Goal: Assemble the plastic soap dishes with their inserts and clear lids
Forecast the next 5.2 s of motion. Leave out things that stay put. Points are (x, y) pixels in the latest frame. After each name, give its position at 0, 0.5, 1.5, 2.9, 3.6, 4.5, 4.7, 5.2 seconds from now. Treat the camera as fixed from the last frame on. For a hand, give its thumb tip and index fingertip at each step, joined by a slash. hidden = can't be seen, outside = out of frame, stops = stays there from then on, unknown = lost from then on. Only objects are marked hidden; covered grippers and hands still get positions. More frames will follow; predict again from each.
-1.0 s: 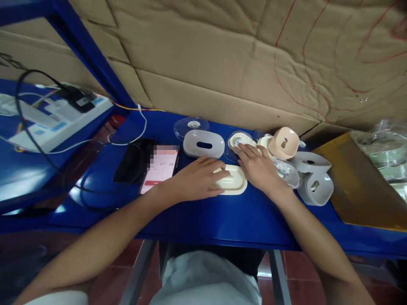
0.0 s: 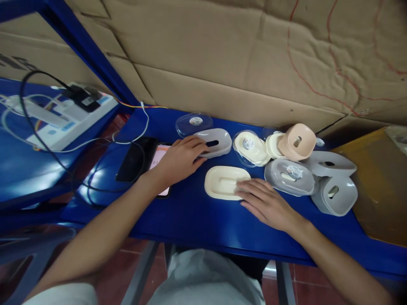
cream soap dish base: (227, 183) (230, 185) (228, 190) (218, 169) (220, 141) stops
gray slotted soap dish insert: (212, 142) (230, 178) (228, 185) (218, 164) (220, 137) stops
clear lid with sticker: (248, 147) (248, 147) (250, 145) (218, 161) (219, 134) stops
cream soap dish base: (252, 148) (252, 148) (252, 148) (250, 151) (226, 184) stops
peach slotted soap dish insert: (298, 142) (298, 142) (298, 142) (298, 142) (298, 142) (293, 142) (282, 144) (228, 175)
clear lid with sticker: (194, 125) (194, 125) (194, 125) (194, 125) (195, 123) (217, 136) (223, 135) (215, 125)
left hand: (205, 157)/(209, 152) (218, 192)/(219, 190) (220, 211)/(234, 182) (214, 180)/(218, 148) (196, 136)/(197, 118) (214, 158)/(213, 135) (219, 154)/(220, 132) (214, 150)/(209, 124)
right hand: (242, 203)/(234, 193) (241, 201)/(234, 188) (242, 159)/(253, 146) (240, 184)/(241, 162) (234, 203)/(228, 195) (272, 155)/(284, 146) (274, 154)/(280, 152) (249, 193)/(229, 185)

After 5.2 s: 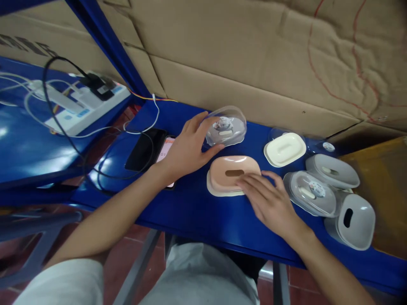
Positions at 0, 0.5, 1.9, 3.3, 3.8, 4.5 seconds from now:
cream soap dish base: (228, 184) (226, 186) (236, 180) (219, 146) stops
peach slotted soap dish insert: (234, 173) (228, 180) (236, 175) (219, 143) stops
clear lid with sticker: (225, 122) (238, 152) (238, 170) (220, 139) stops
cream soap dish base: (285, 149) (285, 149) (285, 149) (247, 186) (243, 183) (241, 183)
gray slotted soap dish insert: (333, 171) (333, 171) (333, 171) (325, 166) (244, 176) (242, 179)
left hand: (222, 147)/(220, 120) (233, 172)/(235, 146) (237, 195)/(246, 161) (232, 194)/(246, 185) (233, 195)/(245, 167) (229, 192)/(241, 175)
right hand: (253, 192)/(235, 183) (239, 199)/(226, 193) (245, 190)/(239, 169) (328, 174)/(323, 164) (246, 196)/(232, 187) unknown

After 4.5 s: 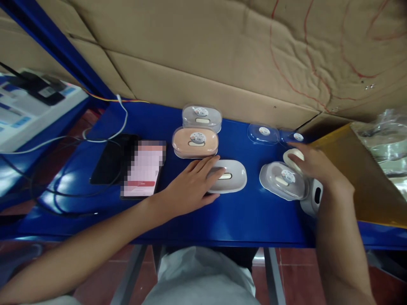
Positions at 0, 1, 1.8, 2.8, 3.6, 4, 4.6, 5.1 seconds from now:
cream soap dish base: (225, 180) (226, 181) (242, 130) stops
gray slotted soap dish insert: (225, 175) (226, 177) (243, 127) stops
clear lid with sticker: (264, 134) (227, 172) (244, 124) stops
cream soap dish base: (281, 184) (281, 184) hidden (232, 160) (233, 153) stops
gray slotted soap dish insert: (283, 180) (283, 180) (292, 181) (232, 157) (234, 151) stops
clear lid with sticker: (286, 176) (286, 176) (293, 177) (232, 152) (234, 146) stops
cream soap dish base: (296, 159) (296, 159) (296, 159) (293, 165) (245, 197) (232, 198) (244, 200) (247, 197)
gray slotted soap dish insert: (314, 196) (314, 196) (314, 196) (314, 196) (312, 195) (255, 204) (244, 196) (246, 193)
left hand: (215, 190)/(224, 172) (219, 196)/(227, 153) (218, 184)/(233, 168) (216, 177)/(232, 161) (226, 212)/(232, 205) (224, 221)/(248, 194) (222, 208)/(230, 193) (226, 208)/(233, 189)

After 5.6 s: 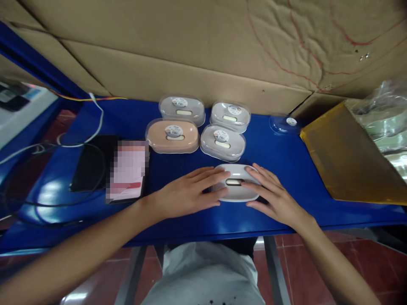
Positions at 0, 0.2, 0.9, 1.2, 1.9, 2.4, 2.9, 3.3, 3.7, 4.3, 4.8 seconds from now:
cream soap dish base: (174, 140) (174, 140) (174, 140) (174, 140) (174, 140) (174, 140) (174, 140) (174, 140) (174, 140) (174, 140) (188, 163)
peach slotted soap dish insert: (173, 136) (173, 136) (173, 136) (173, 136) (173, 136) (173, 136) (173, 136) (173, 136) (173, 136) (173, 136) (186, 158)
clear lid with sticker: (173, 132) (173, 132) (173, 132) (173, 132) (173, 132) (173, 132) (173, 132) (173, 132) (173, 132) (182, 141) (190, 135)
cream soap dish base: (222, 146) (222, 146) (222, 146) (222, 146) (222, 146) (222, 146) (222, 146) (222, 146) (222, 146) (222, 146) (235, 171)
gray slotted soap dish insert: (223, 143) (223, 143) (223, 143) (223, 143) (223, 143) (223, 143) (223, 143) (223, 143) (223, 143) (223, 143) (233, 169)
clear lid with sticker: (223, 138) (223, 138) (223, 138) (223, 138) (223, 138) (223, 138) (223, 138) (223, 138) (223, 138) (227, 139) (244, 141)
cream soap dish base: (235, 187) (234, 185) (233, 186) (232, 187) (231, 184) (231, 183) (230, 184) (229, 185) (251, 179) (275, 136) (275, 136)
gray slotted soap dish insert: (235, 182) (235, 180) (233, 182) (232, 184) (232, 181) (232, 180) (230, 182) (229, 182) (252, 177) (275, 131) (275, 131)
clear lid with sticker: (285, 125) (285, 125) (285, 125) (285, 125) (277, 167) (234, 177) (232, 179) (231, 179) (255, 173) (278, 125) (278, 125)
left hand: (216, 198)/(225, 192) (217, 197)/(221, 192) (216, 196)/(221, 197) (217, 202)/(224, 198) (212, 195)/(230, 194) (213, 199)/(226, 197) (215, 197)/(225, 196) (214, 195)/(224, 194) (216, 196)/(225, 185) (183, 157)/(187, 140) (192, 154)/(194, 140)
right hand: (249, 202)/(241, 186) (249, 199)/(241, 185) (247, 200)/(236, 192) (260, 184)/(255, 165) (271, 183)/(271, 158) (245, 204)/(234, 183) (248, 201)/(239, 189) (246, 202)/(238, 190) (265, 194)/(261, 179) (230, 167)/(225, 146) (245, 167)/(240, 156)

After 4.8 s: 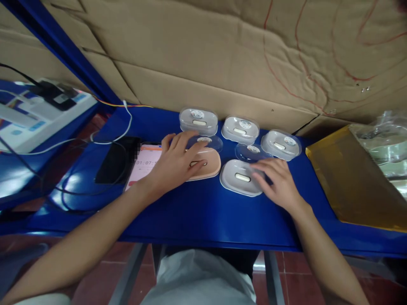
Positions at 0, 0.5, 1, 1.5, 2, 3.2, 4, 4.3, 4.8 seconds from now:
gray slotted soap dish insert: (198, 122) (198, 122) (198, 122) (198, 122) (198, 122) (210, 123) (212, 131) (211, 132) (206, 127)
clear lid with sticker: (198, 118) (198, 118) (198, 118) (203, 121) (177, 117) (171, 119) stops
cream soap dish base: (201, 168) (205, 171) (218, 182) (220, 191) stops
peach slotted soap dish insert: (201, 164) (204, 163) (218, 170) (221, 181) stops
gray slotted soap dish insert: (240, 130) (240, 130) (240, 130) (240, 130) (240, 130) (240, 130) (245, 132) (246, 131) (276, 133)
clear lid with sticker: (242, 127) (242, 127) (242, 127) (242, 127) (242, 127) (247, 129) (247, 127) (249, 123) (249, 122)
cream soap dish base: (242, 180) (255, 204) stops
gray slotted soap dish insert: (242, 177) (248, 173) (291, 177) (313, 198) stops
clear lid with sticker: (284, 141) (284, 141) (284, 141) (282, 140) (295, 138) hidden (300, 146) stops
left hand: (205, 160)/(207, 148) (208, 175)/(217, 170) (221, 180)/(229, 175) (211, 135)/(216, 120) (197, 114)/(200, 106) (212, 126)/(216, 120) (212, 134)/(220, 130) (211, 132)/(218, 128) (225, 166)/(232, 157)
right hand: (252, 177)/(248, 166) (253, 186)/(245, 173) (283, 186)/(280, 179) (275, 149)/(275, 132) (283, 138)/(276, 134) (260, 130)/(252, 120) (237, 141)/(236, 136) (244, 129)/(242, 129) (269, 139)/(257, 131)

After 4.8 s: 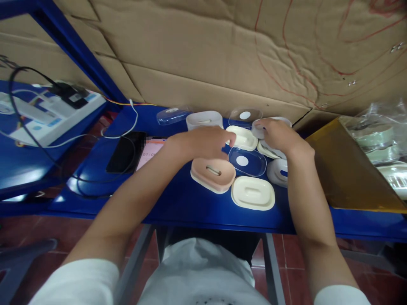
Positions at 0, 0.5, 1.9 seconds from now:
cream soap dish base: (212, 179) (212, 179) (206, 168)
peach slotted soap dish insert: (213, 171) (223, 156) (212, 146)
cream soap dish base: (252, 193) (252, 193) (241, 178)
clear lid with sticker: (247, 162) (254, 161) (253, 153)
left hand: (222, 157)/(229, 149) (229, 162)/(235, 156) (211, 195)/(216, 185)
right hand: (263, 132)/(253, 126) (261, 161)/(248, 161) (252, 167)/(246, 164)

